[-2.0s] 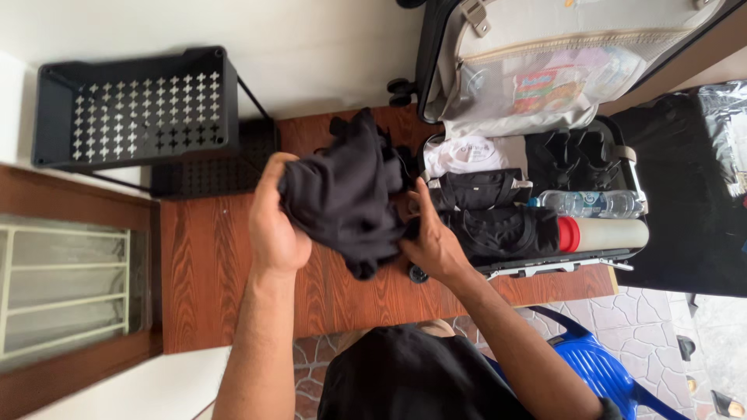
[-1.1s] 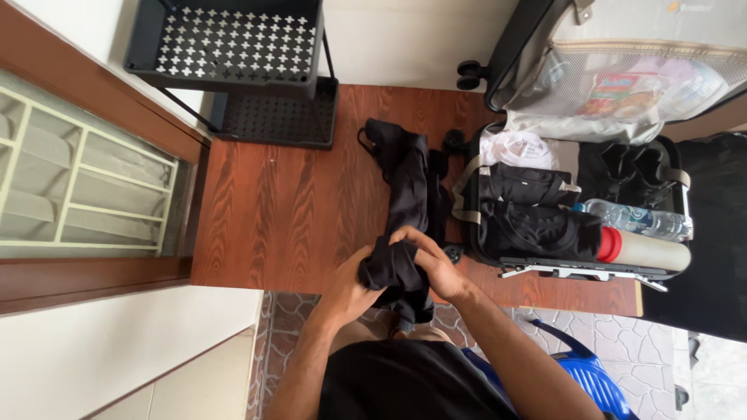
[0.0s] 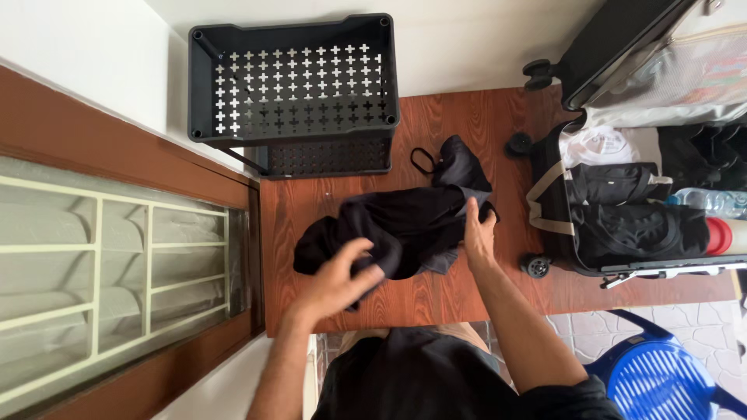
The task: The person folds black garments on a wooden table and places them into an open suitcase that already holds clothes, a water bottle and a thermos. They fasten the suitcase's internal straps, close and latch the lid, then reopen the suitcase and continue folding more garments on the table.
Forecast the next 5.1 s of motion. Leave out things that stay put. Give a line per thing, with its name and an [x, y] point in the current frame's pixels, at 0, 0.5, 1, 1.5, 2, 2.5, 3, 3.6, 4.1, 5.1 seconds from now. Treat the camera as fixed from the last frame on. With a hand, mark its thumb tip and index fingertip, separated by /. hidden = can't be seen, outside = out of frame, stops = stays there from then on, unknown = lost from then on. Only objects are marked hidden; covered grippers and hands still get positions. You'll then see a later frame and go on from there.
black drawstring pants: [397, 228] [384, 229] [366, 263] [376, 263] [450, 203] [503, 188] [513, 195] [492, 207] [415, 208] [385, 233]
left hand: [380, 273]/[366, 245] [390, 257]/[377, 227] [378, 236]/[352, 196] [350, 233]/[351, 240] [334, 178]/[338, 198] [364, 177]/[361, 167] [454, 185]/[450, 176] [454, 192]/[454, 183] [364, 231]/[350, 189] [264, 222]/[255, 207]
right hand: [472, 199]/[493, 204] [453, 207]/[450, 198] [391, 292]/[392, 278] [445, 267]/[473, 241] [578, 155]/[574, 140] [647, 137]/[649, 133] [556, 170]/[568, 147] [477, 253]/[499, 195] [459, 215]/[461, 188] [462, 215]/[459, 208]

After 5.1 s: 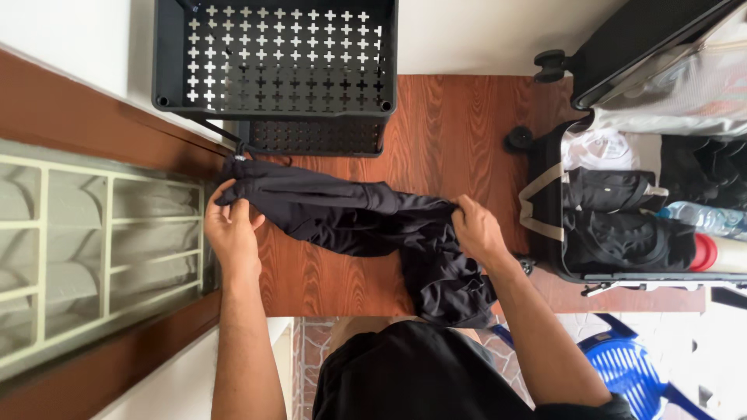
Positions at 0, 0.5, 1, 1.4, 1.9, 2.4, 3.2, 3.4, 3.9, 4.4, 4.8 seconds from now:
black drawstring pants: [373, 222] [374, 217] [373, 194] [388, 166] [392, 171] [364, 220] [379, 224] [394, 210] [369, 210] [370, 203] [382, 198]
left hand: [245, 200]/[236, 183] [293, 223]/[274, 195] [334, 238]/[328, 206] [310, 231]/[314, 210] [315, 225]/[317, 220] [312, 232]/[281, 213] [312, 230]/[282, 207] [307, 222]/[295, 205] [242, 202]/[251, 173] [240, 200]/[237, 195] [229, 205]/[235, 201]
right hand: [455, 209]/[452, 201] [438, 250]/[473, 216] [480, 189]/[485, 174] [447, 190]/[453, 183] [383, 241]/[382, 202] [378, 269]/[378, 259] [476, 238]/[482, 221] [507, 223]/[504, 191] [447, 253]/[447, 239] [532, 219]/[524, 176] [506, 208]/[515, 213]

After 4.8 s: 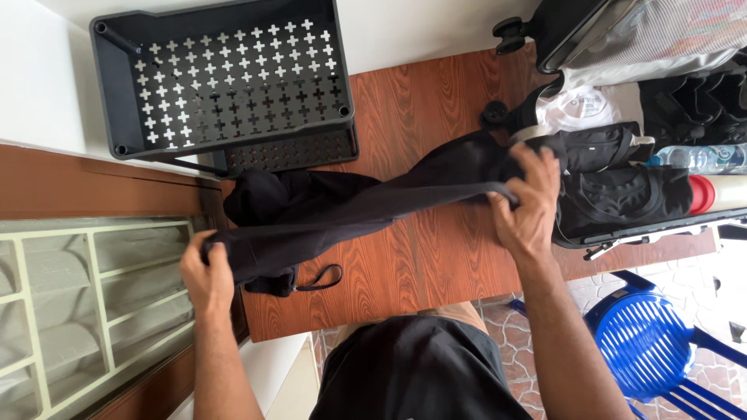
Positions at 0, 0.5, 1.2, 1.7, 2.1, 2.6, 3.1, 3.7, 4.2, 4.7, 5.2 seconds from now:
black drawstring pants: [368, 204] [371, 241] [385, 175] [429, 211] [417, 256] [412, 265] [394, 243] [388, 222] [410, 220] [396, 233] [478, 226]
left hand: [218, 240]/[224, 234] [298, 325]/[279, 281] [146, 211]/[138, 192] [202, 288]/[168, 263] [270, 345]/[276, 320] [259, 350]/[256, 337] [234, 239]/[232, 226] [270, 239]/[246, 216] [326, 219]/[333, 212] [326, 245]/[341, 226] [433, 264]/[424, 244]
right hand: [491, 191]/[502, 193] [467, 287]/[485, 267] [626, 156]/[628, 142] [652, 201]/[658, 197] [577, 293]/[568, 280] [602, 282]/[607, 273] [543, 212]/[566, 191] [472, 207]/[472, 180] [386, 293]/[383, 236] [495, 184]/[494, 171] [504, 213]/[503, 153]

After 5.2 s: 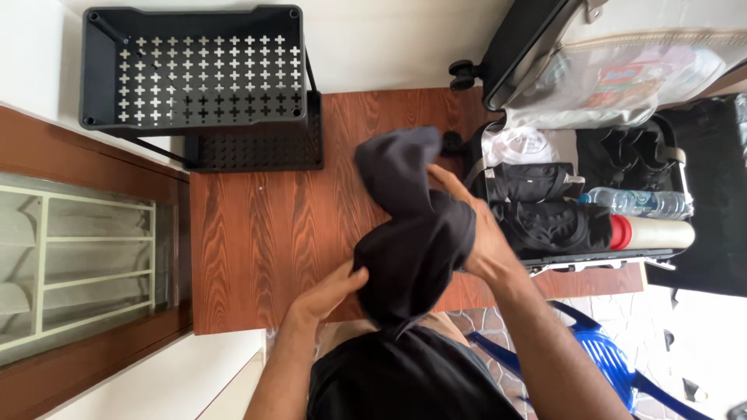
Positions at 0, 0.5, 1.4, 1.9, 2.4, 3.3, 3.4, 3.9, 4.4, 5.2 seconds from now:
black drawstring pants: [411, 233] [429, 232] [420, 208] [399, 207] [404, 179] [411, 79] [414, 78] [409, 104] [414, 127] [395, 124]
left hand: [369, 267]/[371, 251] [375, 246]/[390, 199] [382, 193]/[376, 178] [334, 194]/[346, 188] [338, 160]/[318, 124] [341, 86]/[324, 1] [354, 105]/outside [314, 59]/[332, 27] [326, 107]/[350, 26] [340, 63]/[345, 48]
right hand: [423, 219]/[430, 165] [491, 287]/[466, 162] [455, 194]/[480, 131] [460, 194]/[468, 152] [499, 156]/[503, 149] [546, 58]/[547, 37] [523, 89]/[533, 48] [534, 87]/[535, 76] [550, 105]/[556, 89] [487, 119]/[492, 93]

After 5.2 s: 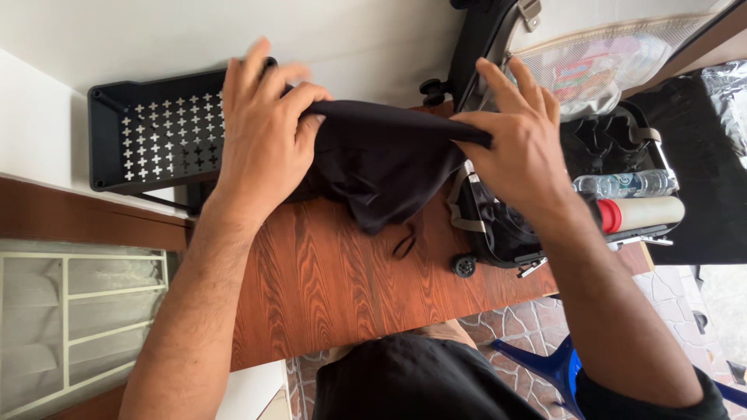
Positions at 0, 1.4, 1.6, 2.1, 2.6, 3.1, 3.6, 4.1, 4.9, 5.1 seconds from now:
black drawstring pants: [379, 157] [383, 246] [379, 246] [335, 268] [338, 278] [341, 280] [339, 275] [348, 274] stops
left hand: [323, 115]/[326, 102] [381, 237]/[376, 215] [365, 301]/[354, 257] [308, 332]/[294, 286] [278, 316]/[236, 290] [264, 300]/[242, 300] [256, 300]/[239, 283] [273, 283]/[254, 275] [288, 281]/[250, 267] [321, 290]/[280, 289]
right hand: [460, 140]/[459, 117] [450, 254]/[457, 234] [462, 272]/[460, 235] [426, 295]/[421, 262] [412, 281]/[419, 252] [392, 261]/[389, 232] [409, 254]/[398, 239] [429, 252]/[422, 245] [432, 259]/[431, 248] [430, 263]/[429, 254]

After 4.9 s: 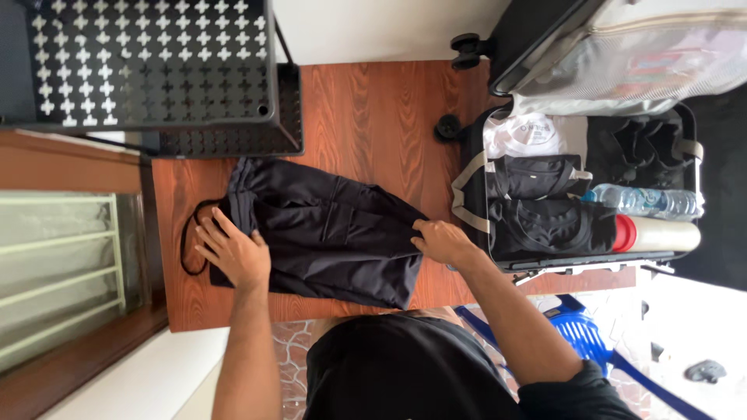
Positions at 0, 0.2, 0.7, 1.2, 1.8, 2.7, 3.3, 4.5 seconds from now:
black drawstring pants: [324, 233] [320, 234] [303, 236] [304, 232] [311, 240] [354, 265] [331, 248] [331, 245]
left hand: [254, 231]/[212, 209] [288, 249]/[242, 242] [347, 290]/[298, 270] [346, 278]/[317, 284] [362, 297]/[363, 291] [407, 306]/[380, 305] [362, 279]/[354, 282] [408, 307]/[381, 303]
right hand: [414, 240]/[415, 227] [410, 242]/[412, 232] [405, 241]/[408, 238] [397, 244]/[398, 225] [406, 224]/[410, 218] [414, 240]/[401, 220] [365, 218]/[369, 203] [427, 228]/[417, 207]

